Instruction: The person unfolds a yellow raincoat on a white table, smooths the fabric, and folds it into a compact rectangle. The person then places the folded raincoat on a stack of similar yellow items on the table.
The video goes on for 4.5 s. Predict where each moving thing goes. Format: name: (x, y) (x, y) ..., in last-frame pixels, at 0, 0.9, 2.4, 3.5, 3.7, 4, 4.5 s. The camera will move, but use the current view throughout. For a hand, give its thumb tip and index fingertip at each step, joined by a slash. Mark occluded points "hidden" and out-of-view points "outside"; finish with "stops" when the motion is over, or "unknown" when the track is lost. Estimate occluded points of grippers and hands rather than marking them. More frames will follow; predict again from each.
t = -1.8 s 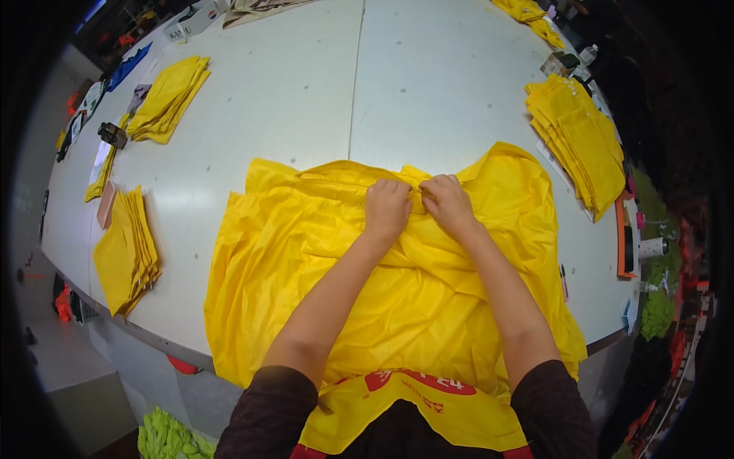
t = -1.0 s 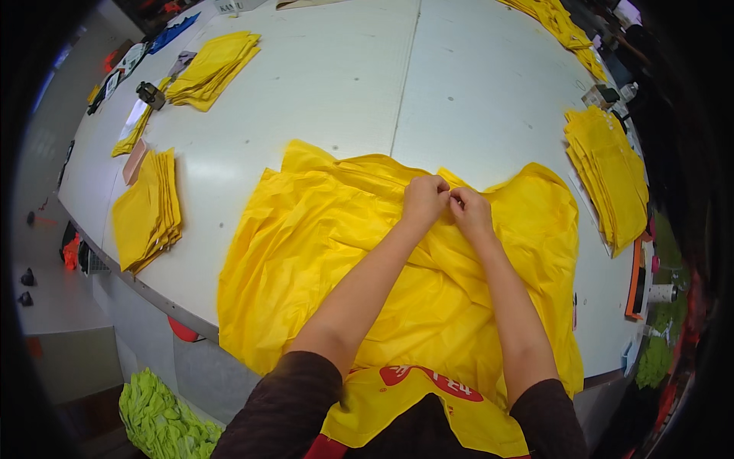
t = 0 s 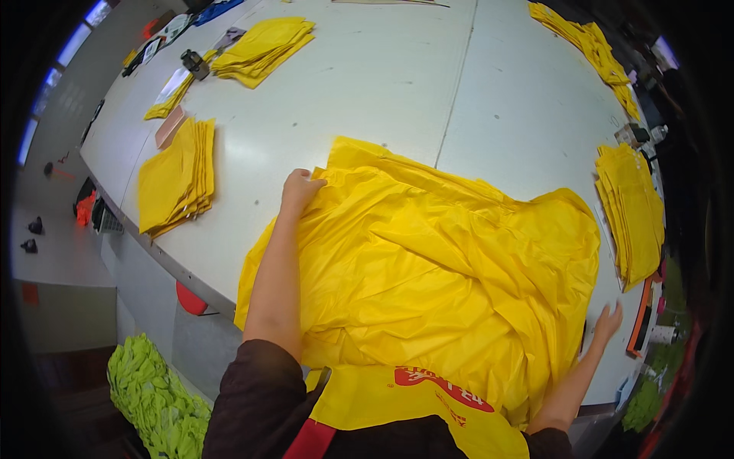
yellow raincoat: (427, 275) (421, 277) (386, 273) stops
small thread snips: (584, 333) (586, 334) (350, 181) (347, 180) (341, 183) (335, 182) (338, 174)
left hand: (323, 182)/(308, 178) (326, 180)/(324, 181) (341, 190)/(337, 188) stops
right hand: (609, 305)/(620, 300) (583, 338)/(584, 341) (360, 189)/(368, 180) (356, 188)/(366, 181) (350, 192)/(362, 186) (354, 187)/(357, 187) (352, 182)/(360, 179)

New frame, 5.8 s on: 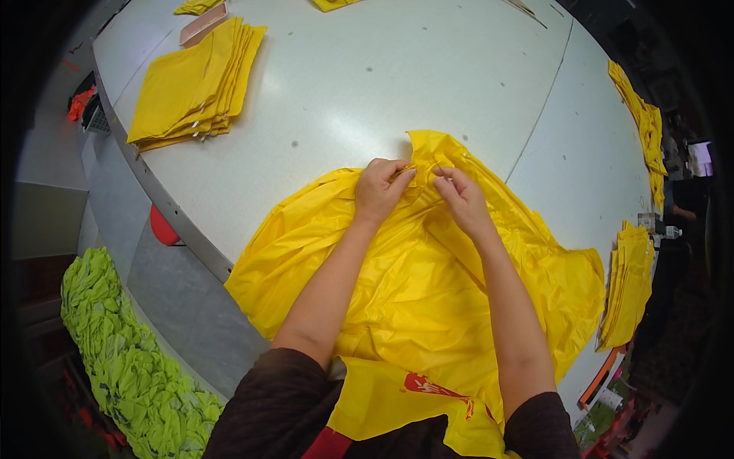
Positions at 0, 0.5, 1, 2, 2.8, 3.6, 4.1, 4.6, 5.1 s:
yellow raincoat: (422, 278) (420, 278) (421, 279) (422, 270) (420, 261) (420, 258) (420, 257) (420, 262) (417, 263)
small thread snips: (444, 179) (432, 175) (429, 174) (449, 202) (444, 219) (413, 161) (412, 162) (402, 166) (399, 175)
left hand: (410, 173)/(405, 168) (408, 173)/(403, 167) (408, 174)/(403, 166) (408, 186)/(408, 170) (384, 170)/(380, 170) (377, 126)/(365, 126) (367, 111)/(366, 117) (381, 134)/(384, 139) (383, 140)/(386, 145)
right hand: (435, 181)/(437, 182) (429, 185)/(439, 171) (426, 184)/(439, 177) (447, 208)/(443, 219) (439, 227)/(438, 225) (409, 167)/(408, 177) (408, 167)/(409, 179) (408, 154)/(391, 175) (402, 165)/(386, 185)

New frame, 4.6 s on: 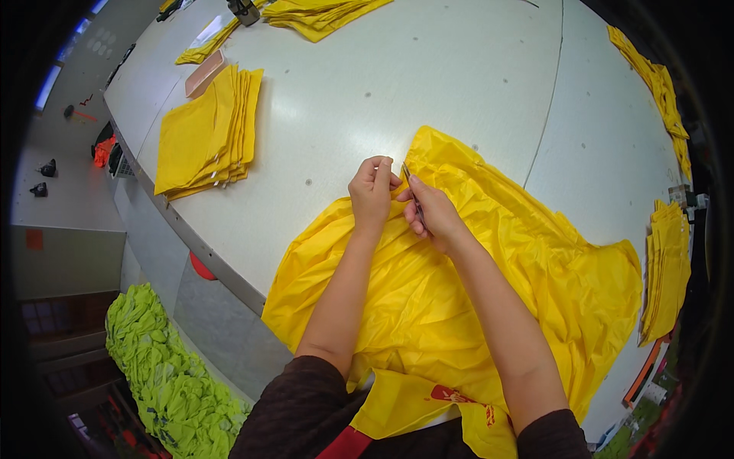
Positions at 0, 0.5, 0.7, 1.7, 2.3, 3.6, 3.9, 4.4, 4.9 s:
yellow raincoat: (450, 278) (448, 279) (449, 279) (507, 304) (518, 317) (484, 347) (482, 348) (487, 337) (468, 332)
small thread snips: (412, 189) (410, 199) (411, 194) (633, 339) (576, 380) (555, 336) (565, 368) (600, 382) (549, 394)
left hand: (386, 161)/(391, 164) (390, 166)/(394, 169) (391, 171)/(395, 173) (278, 200)/(281, 188) (553, 239)/(548, 210) (468, 360)/(489, 359) (473, 365)/(491, 363) (334, 292)/(308, 252) (352, 364)/(343, 332)
right hand: (415, 176)/(402, 200) (411, 189)/(399, 211) (413, 182)/(400, 203) (626, 327)/(625, 336) (576, 371)/(581, 369) (562, 339)/(567, 334) (563, 360)/(569, 363) (594, 378)/(593, 385) (535, 392)/(545, 392)

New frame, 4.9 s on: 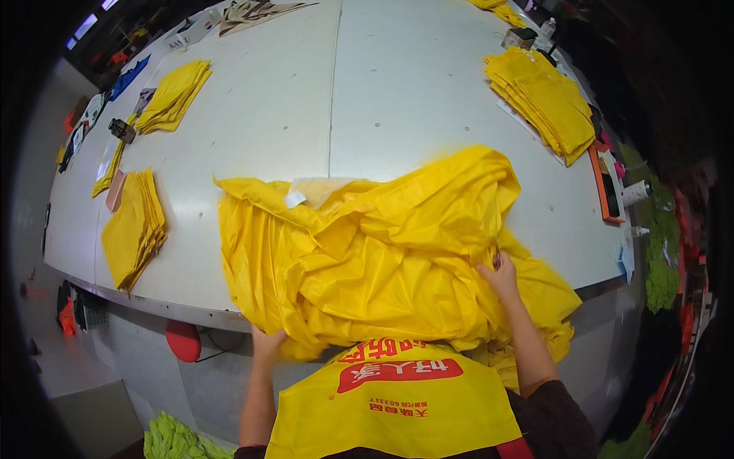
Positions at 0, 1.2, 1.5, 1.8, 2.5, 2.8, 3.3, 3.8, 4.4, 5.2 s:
yellow raincoat: (378, 258) (331, 209) (336, 207) (336, 209) (315, 220) (291, 222) (301, 202) (307, 188) (294, 182) (293, 185)
small thread snips: (497, 258) (507, 169) (465, 266) (446, 260) (389, 240) (290, 252) (263, 189) (298, 132) (275, 188) (302, 147)
left hand: (287, 326)/(271, 307) (215, 230)/(195, 218) (230, 277)/(218, 277) (210, 328)/(212, 331) (211, 257)/(204, 244) (366, 295)/(378, 281) (219, 207)/(214, 197) (211, 201)/(200, 191) (220, 205)/(218, 200) (219, 205)/(217, 200)
right hand: (480, 265)/(492, 260) (494, 173)/(501, 172) (458, 269)/(466, 258) (552, 259)/(555, 256) (391, 242)/(390, 236) (282, 256)/(271, 250) (271, 189)/(261, 184) (299, 127)/(293, 126) (282, 185)/(270, 178) (292, 156)/(294, 157)

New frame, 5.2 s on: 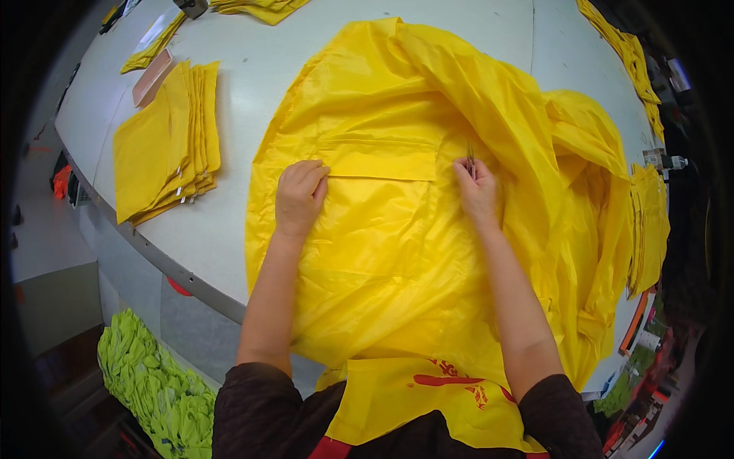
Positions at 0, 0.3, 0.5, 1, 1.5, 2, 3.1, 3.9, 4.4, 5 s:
yellow raincoat: (436, 201) (437, 201) (438, 200) (443, 204) (472, 244) (498, 305) (494, 336) (493, 360) (492, 354) (492, 351)
small thread snips: (471, 164) (465, 167) (454, 167) (439, 171) (546, 301) (549, 340) (531, 387) (510, 424) (471, 432) (501, 415)
left hand: (323, 177)/(325, 170) (326, 142)/(319, 141) (329, 121)/(322, 121) (325, 120)/(325, 125) (418, 299)/(416, 285) (487, 351)/(490, 335) (446, 368)/(445, 337) (467, 410)/(458, 424) (477, 407)/(467, 414) (479, 404)/(474, 415)
right hand: (454, 166)/(453, 167) (451, 168)/(450, 168) (443, 168)/(446, 168) (433, 178)/(440, 182) (554, 293)/(553, 282) (531, 346)/(520, 330) (514, 395)/(508, 396) (491, 419)/(496, 413) (485, 422)/(485, 428) (499, 422)/(509, 409)

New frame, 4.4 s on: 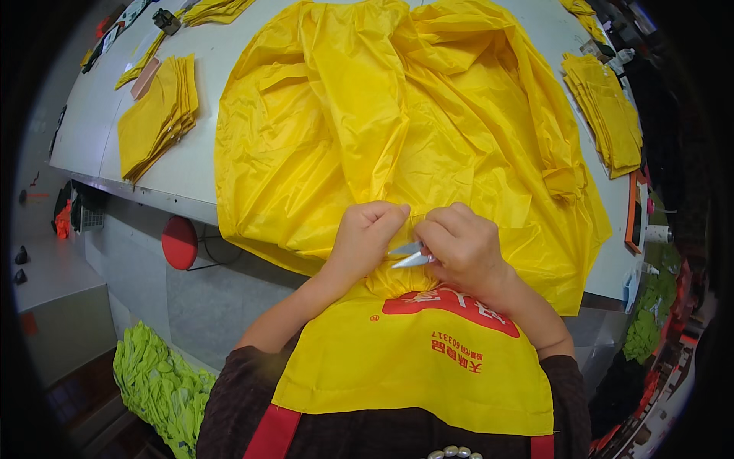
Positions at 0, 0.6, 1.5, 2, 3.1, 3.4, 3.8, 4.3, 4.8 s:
yellow raincoat: (401, 153) (403, 153) (403, 155) (409, 153) (466, 150) (451, 158) (459, 150) (476, 156) (462, 158)
small thread snips: (415, 255) (443, 222) (432, 221) (448, 217) (444, 157) (532, 178) (566, 164) (531, 222) (524, 206)
left hand: (403, 209)/(402, 231) (406, 206)/(411, 230) (403, 206)/(412, 227) (400, 234)/(404, 234) (364, 224)/(360, 225) (185, 178)/(185, 171) (366, 196)/(364, 177) (435, 170)/(439, 183) (414, 179)/(431, 184)
right hand: (432, 244)/(426, 238) (446, 235)/(449, 210) (435, 235)/(442, 214) (427, 240)/(436, 223) (450, 163)/(456, 161) (528, 171)/(528, 174) (562, 162)/(563, 160) (501, 229)/(502, 210) (509, 205)/(499, 213)

